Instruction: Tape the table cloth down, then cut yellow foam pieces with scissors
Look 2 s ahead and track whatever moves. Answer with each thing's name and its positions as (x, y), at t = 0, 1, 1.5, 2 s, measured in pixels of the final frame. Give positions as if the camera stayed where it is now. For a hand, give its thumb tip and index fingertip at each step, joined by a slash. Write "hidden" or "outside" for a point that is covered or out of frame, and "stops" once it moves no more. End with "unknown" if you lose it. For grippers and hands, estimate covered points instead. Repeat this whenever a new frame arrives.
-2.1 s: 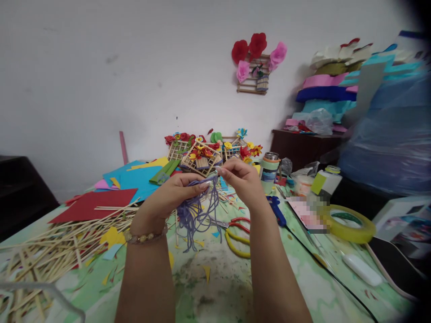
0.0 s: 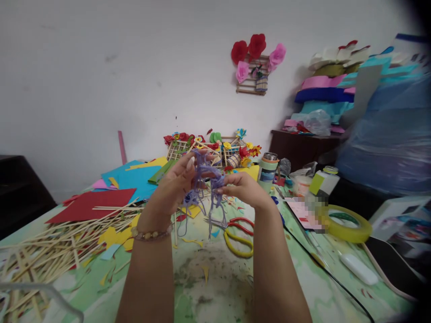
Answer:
purple yarn bundle: (204, 182) (209, 179) (187, 182) (169, 185)
left hand: (200, 160)/(208, 151) (223, 188)/(222, 184) unknown
right hand: (217, 191)/(216, 190) (223, 168)/(219, 166) (199, 187)/(200, 185) (179, 202)/(184, 210)

